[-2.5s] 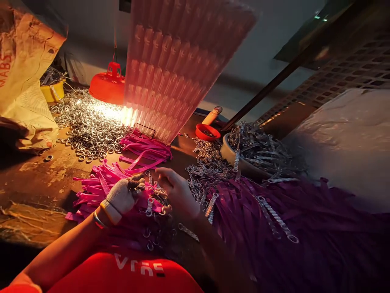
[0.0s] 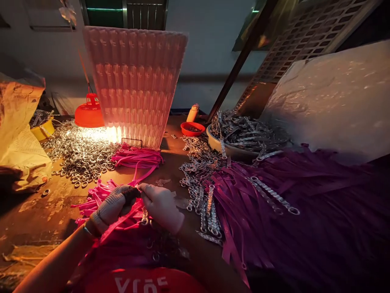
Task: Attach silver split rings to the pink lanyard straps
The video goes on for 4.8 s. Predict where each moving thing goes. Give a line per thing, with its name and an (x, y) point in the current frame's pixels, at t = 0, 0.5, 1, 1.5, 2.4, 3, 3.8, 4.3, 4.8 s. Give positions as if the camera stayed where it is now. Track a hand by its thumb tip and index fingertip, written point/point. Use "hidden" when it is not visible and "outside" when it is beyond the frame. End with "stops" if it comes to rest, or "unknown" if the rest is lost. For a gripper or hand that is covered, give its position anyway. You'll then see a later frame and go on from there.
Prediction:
pink lanyard strap: (124, 210) (125, 219) (127, 225) (139, 196) hidden hidden hidden hidden hidden
pink lanyard strap: hidden hidden hidden hidden hidden hidden (137, 163) (139, 171) (134, 210)
silver ring clasp: (138, 188) (141, 198) (142, 209) hidden hidden hidden hidden hidden hidden
silver ring clasp: hidden hidden hidden hidden (135, 193) (140, 200) (169, 183) (161, 183) (147, 191)
left hand: (136, 195)/(134, 199) (137, 211)/(140, 212) (138, 211)/(141, 216) (119, 182)/(126, 184) (129, 206)/(133, 196) (139, 201)/(138, 193) (158, 167)/(159, 164) (155, 175)/(155, 176) (144, 200)/(142, 203)
right hand: (142, 193)/(136, 190) (141, 200)/(139, 193) (139, 212)/(147, 208) (178, 173)/(182, 175) (142, 199)/(136, 191) (142, 207)/(144, 215) (171, 185)/(166, 181) (165, 183)/(160, 178) (155, 196)/(150, 190)

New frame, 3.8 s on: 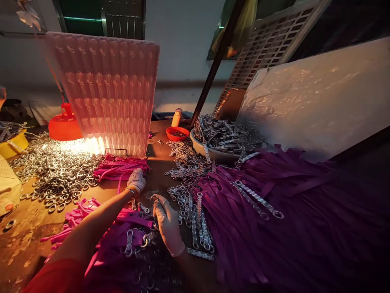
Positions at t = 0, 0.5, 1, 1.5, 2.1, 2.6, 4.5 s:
pink lanyard strap: (122, 177) (121, 190) (113, 243) (111, 242) (116, 226) (116, 230) hidden
silver ring clasp: (155, 199) (145, 202) (127, 216) (127, 226) (140, 227) hidden hidden
left hand: (145, 179)/(146, 175) (139, 193)/(139, 193) (124, 230)/(121, 234) (120, 239)/(126, 237) (102, 220)/(99, 223) (107, 225)/(110, 207) (157, 171)/(155, 169)
right hand: (157, 201)/(152, 196) (149, 202)/(144, 195) (137, 221)/(133, 213) (125, 238)/(127, 216) (133, 236)/(143, 229) (166, 196)/(164, 196) (157, 207)/(152, 204)

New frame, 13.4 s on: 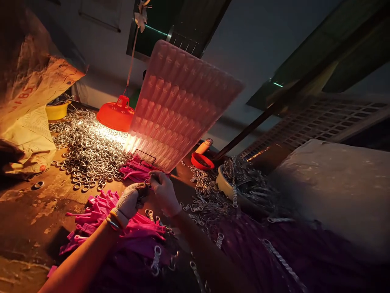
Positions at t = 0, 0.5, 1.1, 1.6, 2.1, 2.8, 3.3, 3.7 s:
bundle of pink straps: (138, 169) (138, 169) (138, 169) (138, 169) (142, 170) (157, 178) (156, 177) (150, 174)
handful of silver clasps: (142, 191) (138, 191) (151, 202) (143, 200) hidden hidden hidden hidden
silver ring clasp: (149, 182) (159, 182) (156, 195) hidden hidden hidden hidden hidden
left hand: (148, 188)/(146, 189) (145, 188)/(150, 179) (158, 198)/(153, 201) (152, 191)/(154, 192) (143, 173)/(141, 176) (140, 178)/(135, 181) (159, 183)/(158, 185) (173, 184)/(167, 182)
right hand: (149, 179)/(149, 175) (161, 180)/(161, 178) (160, 195)/(155, 198) (165, 180)/(162, 184) (156, 178)/(155, 178) (165, 208)/(162, 208) (172, 206)/(169, 206) (172, 205)/(169, 207)

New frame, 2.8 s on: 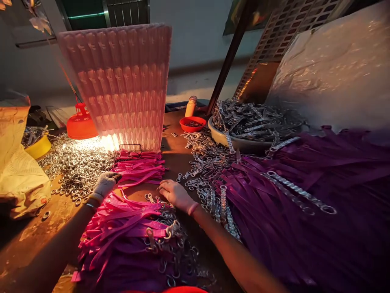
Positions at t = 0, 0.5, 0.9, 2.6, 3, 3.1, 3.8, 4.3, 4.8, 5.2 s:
pink lanyard strap: hidden hidden hidden hidden hidden hidden (118, 210) (136, 226) (138, 227) (138, 220)
silver ring clasp: (159, 189) (164, 186) (165, 185) (164, 190) (163, 190) (162, 190) (152, 189) (143, 205) (146, 210) (153, 221)
left hand: (122, 177)/(121, 181) (147, 171)/(148, 173) (162, 165)/(158, 166) (102, 186)/(101, 192) unknown
right hand: (160, 190)/(159, 191) (167, 185)/(164, 187) (166, 185)/(164, 188) (165, 191)/(163, 191) (164, 190)/(162, 191) (164, 190)/(162, 192) (154, 191)/(149, 187) (149, 206)/(144, 206) (149, 217)/(151, 208) (149, 230)/(159, 222)

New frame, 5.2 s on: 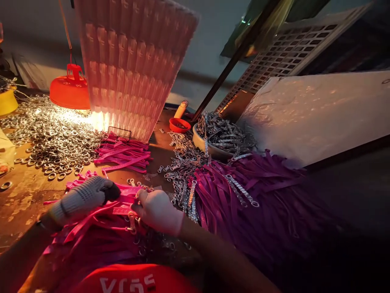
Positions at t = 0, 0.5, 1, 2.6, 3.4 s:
pink lanyard strap: (123, 198) (131, 194) hidden hidden hidden
pink lanyard strap: hidden hidden hidden (131, 160) (122, 199)
silver ring clasp: hidden hidden (125, 182) (153, 172) (132, 182)
left hand: (112, 197)/(120, 198) (123, 180)/(130, 175) (127, 181)/(128, 178) (150, 161)/(147, 165) (128, 192)/(132, 195)
right hand: (132, 207)/(141, 202) (161, 172)/(158, 170) (128, 187)/(126, 177) (155, 172)/(150, 168) (137, 184)/(134, 181)

